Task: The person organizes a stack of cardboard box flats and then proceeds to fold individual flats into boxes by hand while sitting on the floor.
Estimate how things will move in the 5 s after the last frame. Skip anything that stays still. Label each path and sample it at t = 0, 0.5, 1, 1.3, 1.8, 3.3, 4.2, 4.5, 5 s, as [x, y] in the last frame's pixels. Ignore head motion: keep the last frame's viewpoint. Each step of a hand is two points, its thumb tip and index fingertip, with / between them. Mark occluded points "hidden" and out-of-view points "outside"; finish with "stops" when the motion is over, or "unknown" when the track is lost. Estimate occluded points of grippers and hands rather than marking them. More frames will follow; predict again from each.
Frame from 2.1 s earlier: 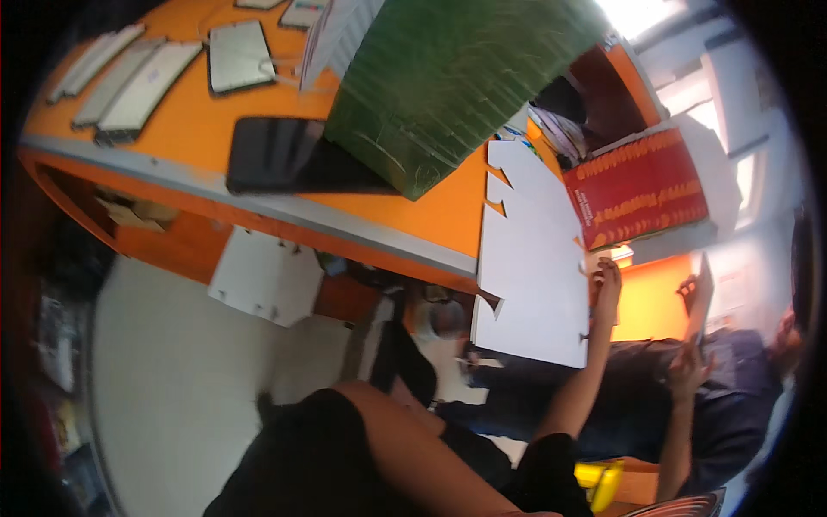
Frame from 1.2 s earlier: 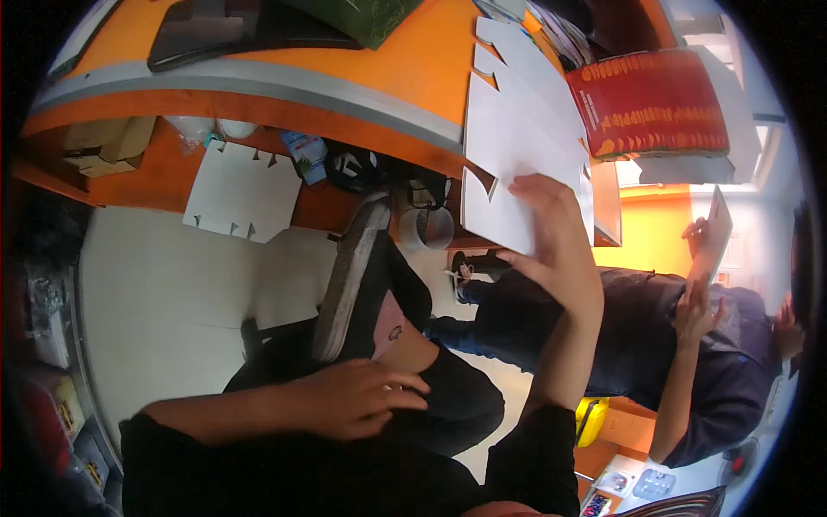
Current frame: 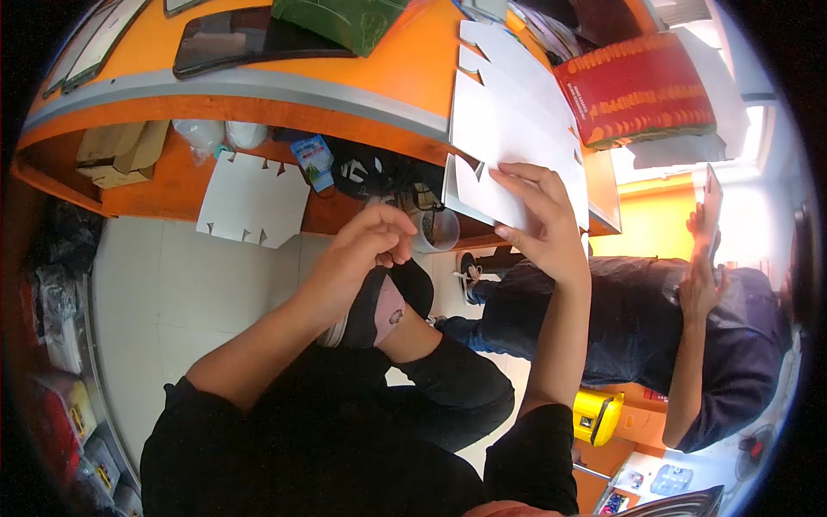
bunch of white cardboard box flats: [514, 129] [516, 147] [526, 169] [485, 236] [570, 107] [571, 72] [634, 122] [642, 166] [686, 144]
left hand: [392, 235]/[408, 233] [391, 236]/[409, 235] [440, 196]/[493, 194] [450, 275]/[448, 236] [497, 144]/[461, 73] [541, 52]/[536, 24] [552, 184]/[545, 115] [550, 325]/[574, 252] [640, 197]/[643, 103]
right hand: [497, 233]/[499, 176] [526, 212]/[522, 178] [525, 324]/[542, 285] [582, 308]/[611, 283] [609, 283]/[601, 268] [629, 186]/[620, 177] [640, 294]/[663, 268] [627, 283]/[659, 287] [638, 326]/[656, 296]

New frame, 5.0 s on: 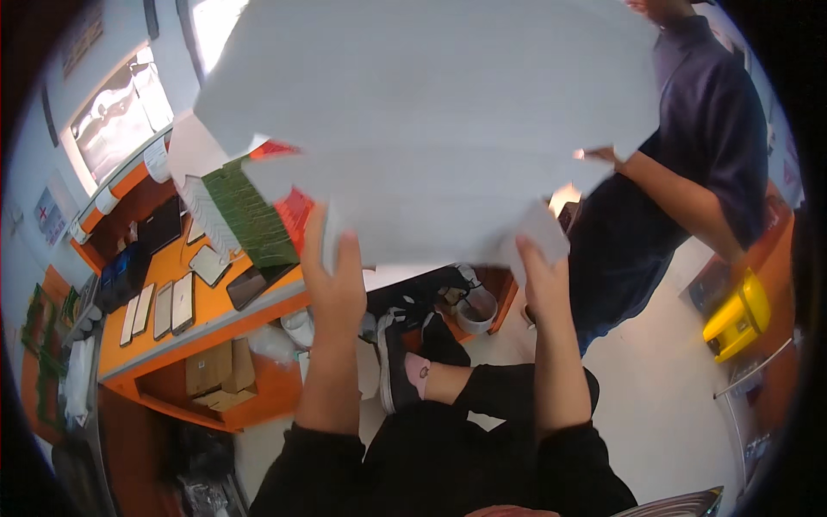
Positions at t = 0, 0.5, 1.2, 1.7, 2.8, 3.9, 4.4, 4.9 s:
bunch of white cardboard box flats: [433, 123] [402, 147] [437, 186] [388, 179] [521, 365] [534, 407] [545, 410] [537, 408]
left hand: [346, 232]/[325, 203] [319, 230]/[309, 194] [274, 171]/[219, 144] [320, 209]/[314, 199] [457, 349]/[464, 343] [516, 372]/[520, 367] [508, 384]/[517, 360] [493, 383]/[505, 358]
right hand: [521, 240]/[524, 207] [534, 189]/[607, 168] [568, 180]/[565, 164] [488, 157]/[494, 149] [626, 349]/[652, 329] [563, 362]/[558, 345] [549, 357]/[555, 356] [544, 357]/[549, 350]

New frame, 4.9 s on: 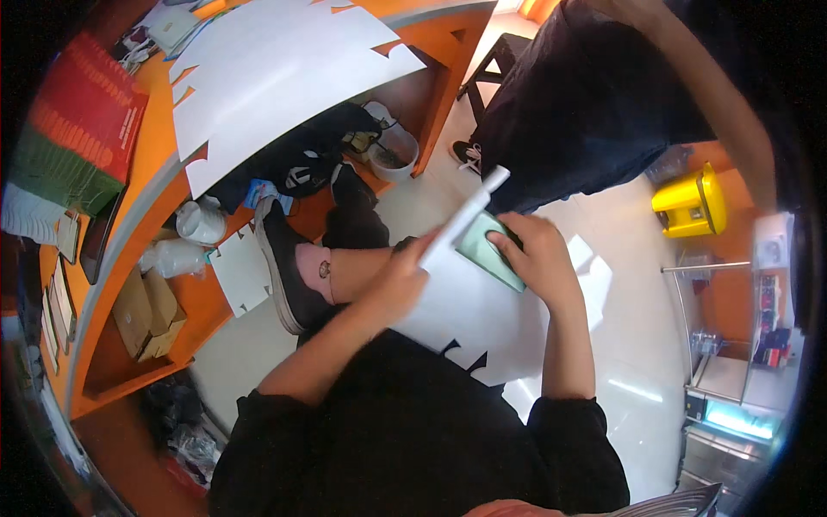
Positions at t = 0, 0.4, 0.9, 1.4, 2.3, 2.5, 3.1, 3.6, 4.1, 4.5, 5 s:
bunch of white cardboard box flats: [491, 310] [422, 243] [209, 22] [197, 1] [301, 190] [347, 132] [471, 232] [447, 248] [372, 104] [353, 139] [380, 197]
left hand: [427, 274]/[441, 235] [311, 251]/[314, 225] [67, 179]/[56, 163] [128, 139]/[119, 123] [341, 263]/[347, 230] [288, 264]/[280, 234] [328, 269]/[347, 259] [393, 290]/[409, 276] [278, 276]/[286, 225] [153, 328]/[196, 217] [277, 303]/[264, 218]
right hand: [498, 238]/[505, 227] [579, 220]/[608, 202] [537, 12]/outside outside [422, 316]/[401, 240] [489, 269]/[479, 187] [565, 128]/[543, 109] [533, 146]/[528, 129] [500, 263]/[453, 204] [448, 213]/[439, 169] [469, 247]/[458, 221]

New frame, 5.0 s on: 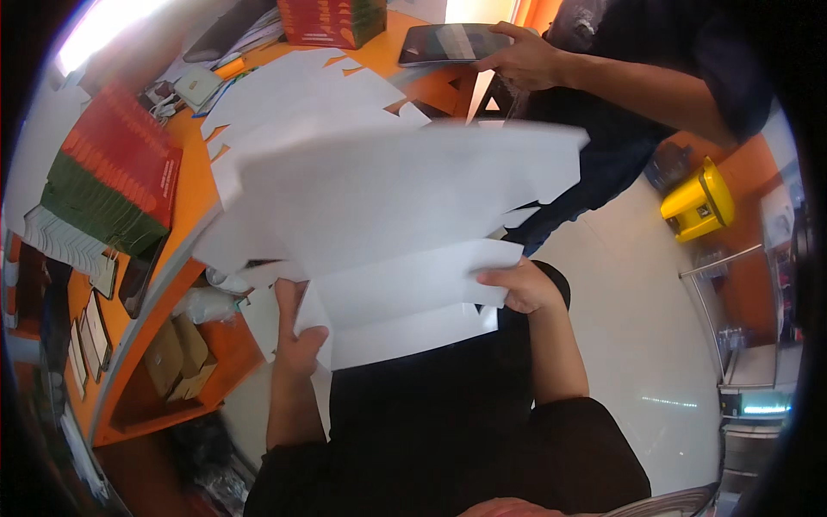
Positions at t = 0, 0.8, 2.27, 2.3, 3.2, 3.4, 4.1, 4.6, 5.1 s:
bunch of white cardboard box flats: [401, 239] [425, 193] [414, 171] [409, 175] [284, 142] [291, 148] [227, 207] [251, 181] [251, 181]
left hand: [317, 333]/[303, 261] [385, 319]/[364, 265] [374, 281]/[332, 222] [374, 283]/[334, 221] [233, 304]/[244, 258] [242, 303]/[240, 257] [236, 244]/[234, 229] [203, 263]/[195, 243] [195, 276]/[192, 259]
right hand: [480, 276]/[470, 255] [487, 250]/[509, 203] [491, 248]/[515, 198] [490, 247]/[513, 193] [482, 216]/[465, 184] [460, 235]/[455, 202] [477, 145]/[493, 94] [598, 316]/[360, 169] [532, 302]/[327, 222]

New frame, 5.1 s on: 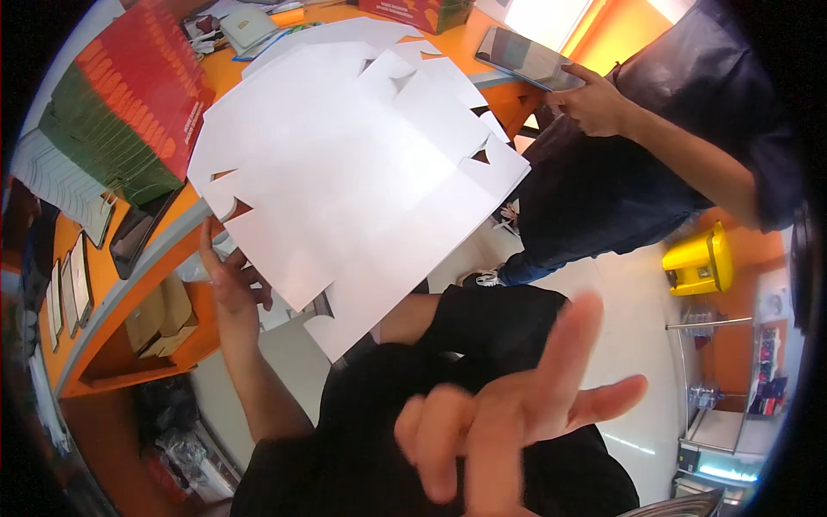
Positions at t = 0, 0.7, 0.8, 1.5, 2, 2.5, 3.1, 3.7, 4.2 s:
bunch of white cardboard box flats: [351, 174] [343, 186] [344, 183] [354, 153] [334, 140] [334, 140] [334, 140] [321, 117] [361, 108]
red, green and white cardboard box flat: hidden hidden hidden hidden hidden hidden hidden [281, 139] [348, 122]
left hand: [210, 252]/[203, 223] [310, 270]/[331, 238] [317, 268]/[338, 236] [304, 235]/[334, 216] outside outside outside [159, 386]/[151, 375] [247, 197]/[248, 162]
right hand: [637, 384]/[542, 300] [378, 307]/[380, 286] [387, 300]/[385, 283] [421, 288]/[437, 225] [474, 258]/[481, 209] [510, 235]/[514, 190] [320, 289]/[252, 222] [336, 230]/[270, 164] [355, 228]/[322, 169]

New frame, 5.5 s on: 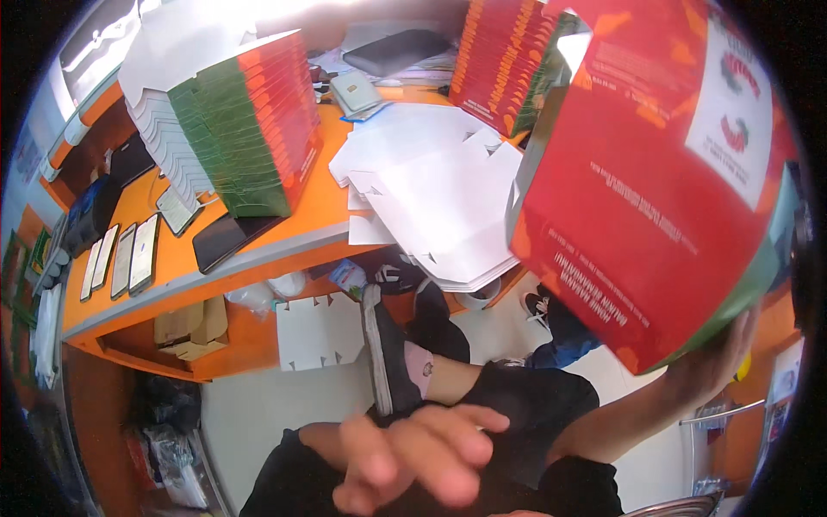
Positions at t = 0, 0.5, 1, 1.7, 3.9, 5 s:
red, green and white cardboard box flat: [653, 187] [678, 263] [691, 310] [699, 354] [553, 266] [581, 293]
left hand: [359, 490]/[381, 454] outside outside outside [542, 347]/[521, 285] [549, 311]/[557, 291]
right hand: [744, 322]/[749, 289] [726, 396]/[732, 365] [724, 440]/[740, 408] [712, 472]/[725, 439] unknown

